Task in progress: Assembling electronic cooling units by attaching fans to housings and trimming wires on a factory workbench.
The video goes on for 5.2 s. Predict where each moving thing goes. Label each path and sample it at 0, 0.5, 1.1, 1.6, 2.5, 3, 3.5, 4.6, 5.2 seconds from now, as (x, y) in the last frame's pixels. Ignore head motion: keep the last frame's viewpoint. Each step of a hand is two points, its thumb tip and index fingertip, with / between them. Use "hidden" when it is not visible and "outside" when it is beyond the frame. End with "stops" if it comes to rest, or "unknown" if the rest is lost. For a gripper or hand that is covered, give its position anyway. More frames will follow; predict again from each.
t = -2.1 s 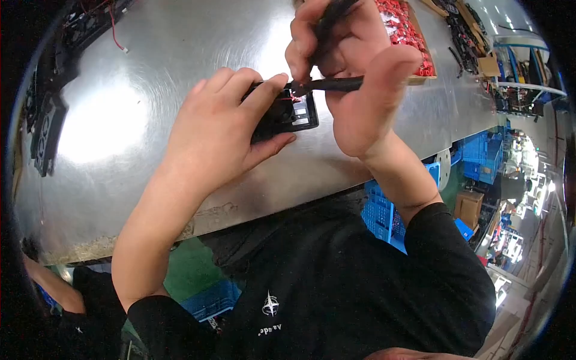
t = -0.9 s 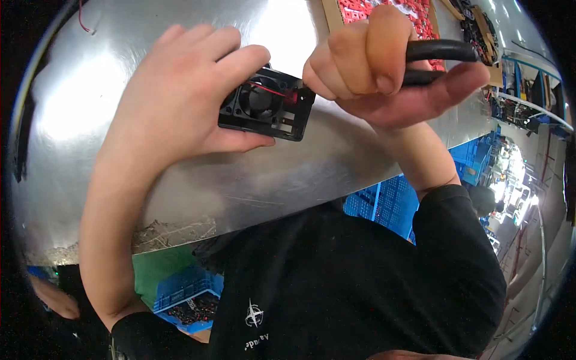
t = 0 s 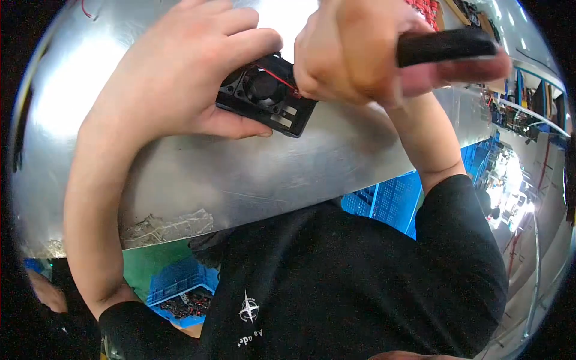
black dual-fan housing: (257, 88) (258, 87) (260, 80) (259, 82) (263, 83) (259, 83) (237, 115) (214, 89) (260, 148)
black-handled cutting pliers: (414, 50) (407, 58) (388, 55) (399, 93) (403, 79) (399, 94) (330, 69) (261, 163) (325, 164)
left hand: (231, 121)/(269, 52) (263, 116)/(253, 50) (262, 110)/(247, 47) (267, 110)/(243, 53) (263, 108)/(257, 44) (262, 111)/(247, 47) (210, 93)/(253, 49) (203, 137)/(205, 73) (222, 183)/(236, 124)
right hand: outside/(301, 47) (513, 132)/(402, 1) (482, 126)/(422, 32) (469, 116)/(379, 70) (490, 154)/(396, 27) (473, 161)/(354, 46) (302, 89)/(297, 42) (258, 178)/(237, 158) (311, 178)/(308, 172)

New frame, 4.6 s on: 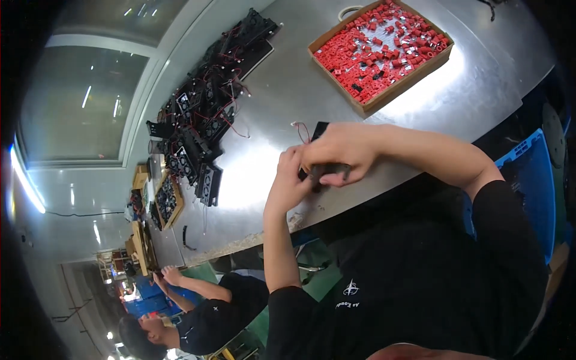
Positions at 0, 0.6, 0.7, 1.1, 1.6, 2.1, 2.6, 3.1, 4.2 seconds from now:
black dual-fan housing: (315, 148) (336, 166) (343, 172) (369, 149) (355, 131) (343, 146) (349, 150) (350, 154) (372, 158)
black-handled cutting pliers: (328, 169) (372, 163) (380, 165) (441, 153) (397, 130) (307, 142) (324, 144) (316, 148) (318, 127)
left hand: (317, 171)/(308, 143) (329, 191)/(323, 159) (331, 190)/(323, 157) (355, 172)/(345, 140) (349, 154)/(334, 124) (351, 156)/(337, 139) (356, 163)/(340, 144) (353, 163)/(342, 148) (368, 165)/(347, 146)
right hand: (331, 177)/(315, 168) (370, 175)/(362, 170) (376, 180)/(370, 176) (440, 152)/(429, 147) (475, 161)/(385, 95) (339, 123)/(292, 124) (372, 125)/(300, 126) (363, 131)/(296, 137) (310, 105)/(326, 148)

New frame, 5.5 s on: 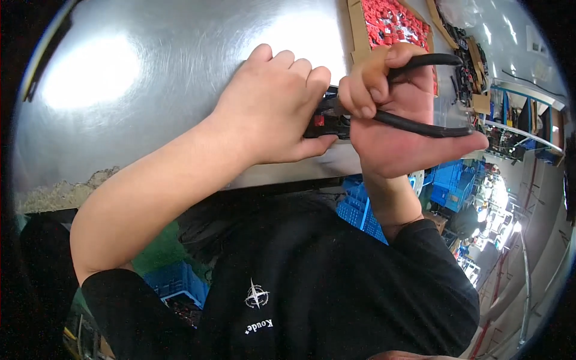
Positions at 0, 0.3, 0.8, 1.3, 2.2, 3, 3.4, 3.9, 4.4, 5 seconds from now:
black dual-fan housing: (331, 117) (331, 112) (328, 113) (345, 114) (374, 209) hidden hidden hidden hidden hidden
black-handled cutting pliers: (394, 101) (392, 116) (392, 134) (429, 150) hidden (403, 193) (384, 133) (419, 134) stops
black dual-fan housing: hidden hidden hidden hidden hidden hidden hidden (105, 83) (119, 66) (141, 37)
black dual-fan housing: hidden hidden hidden hidden hidden hidden hidden outside (468, 1) (468, 1)
left hand: (324, 132)/(308, 88) (320, 130)/(304, 87) (313, 130)/(298, 87) (317, 135)/(299, 91) (293, 123)/(300, 83) (299, 159)/(313, 128) unknown
right hand: (496, 157)/(402, 57) (491, 182)/(387, 63) (456, 227)/(382, 111) (483, 231)/(450, 141) (378, 207)/(374, 207) (387, 179)/(402, 169) (327, 142)/(373, 93) (394, 124)/(418, 104) (399, 124)/(416, 106) (403, 125)/(414, 110)

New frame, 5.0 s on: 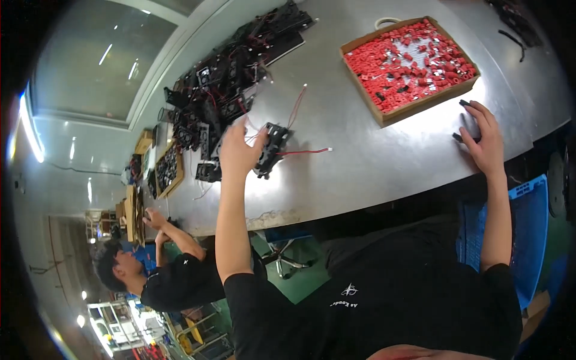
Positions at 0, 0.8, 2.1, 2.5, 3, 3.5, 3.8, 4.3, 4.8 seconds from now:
black dual-fan housing: (268, 155) (316, 183) (359, 181) (375, 155) (366, 168) (372, 147) (307, 111) (284, 104) (303, 110)
left hand: (259, 134)/(240, 120) (308, 183)/(313, 143) (365, 175)/(358, 137) (366, 172)/(352, 139) (340, 155)/(321, 117) (395, 183)/(359, 137) (318, 140)/(321, 108) (271, 117)/(300, 88) (281, 117)/(310, 96)
right hand: (468, 129)/(469, 106) (392, 195)/(387, 138) (364, 203)/(368, 187) (377, 185)/(380, 168) (370, 191)/(375, 179) (393, 193)/(379, 147) (373, 178)/(367, 126) (398, 72)/(396, 64) (394, 56)/(397, 52)

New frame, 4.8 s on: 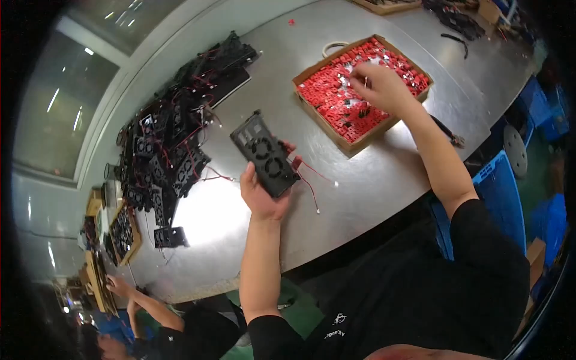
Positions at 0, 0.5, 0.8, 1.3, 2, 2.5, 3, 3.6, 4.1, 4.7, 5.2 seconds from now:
black dual-fan housing: (265, 155) (257, 173) (284, 177) (307, 184) (309, 192) (293, 190) (300, 194) (283, 206) (299, 199) (313, 193) (306, 194)
red terminal connector: hidden (361, 107) (315, 145) (313, 156) (314, 167) (322, 153) (307, 158) hidden hidden (314, 170) (317, 175)
left hand: (244, 166)/(270, 138) (222, 175)/(259, 147) (248, 170)/(265, 136) (301, 181)/(288, 142) (309, 193)/(291, 152) (265, 173)/(285, 143) (274, 173)/(299, 148) (259, 178)/(291, 165) (277, 186)/(292, 156) (307, 186)/(296, 153) (326, 193)/(301, 159)
right hand: (351, 83)/(353, 78) (367, 107)/(362, 101) (327, 149)/(315, 136) (316, 165)/(316, 154) (316, 175)/(315, 166) (322, 166)/(318, 150) (322, 162)/(313, 158) (315, 179)/(308, 172) (309, 175)/(303, 160) (321, 175)/(319, 166) (325, 175)/(319, 164)

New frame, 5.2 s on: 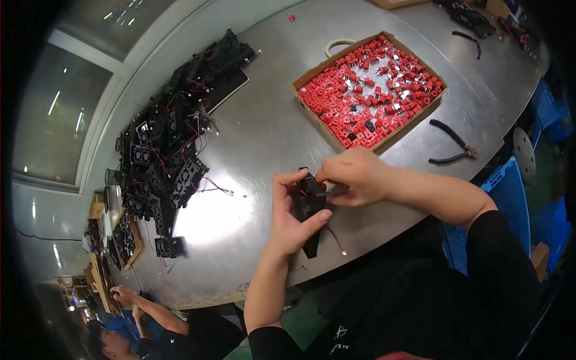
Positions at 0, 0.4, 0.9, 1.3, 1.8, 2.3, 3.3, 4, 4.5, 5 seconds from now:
black dual-fan housing: (309, 211) (322, 211) (320, 204) (326, 210) (319, 205) (324, 205) (322, 199) stops
red terminal connector: (321, 187) (323, 190) (326, 193) (338, 199) (332, 195) (337, 195) (338, 188) stops
left hand: (329, 211)/(304, 172) (337, 222)/(329, 187) (334, 222)/(318, 187) (340, 228)/(333, 192) (336, 227)/(325, 183) (340, 223)/(329, 183) (344, 212)/(325, 183) (349, 206)/(328, 182) (352, 206)/(330, 183) (354, 202)/(330, 182)
right hand: (329, 190)/(323, 179) (348, 170)/(333, 158) (346, 187)/(323, 156) (343, 175)/(323, 159) (342, 170)/(325, 156) (346, 170)/(327, 155) (347, 131)/(347, 124) (353, 189)/(347, 184) (365, 183)/(355, 177) (438, 162)/(440, 122)

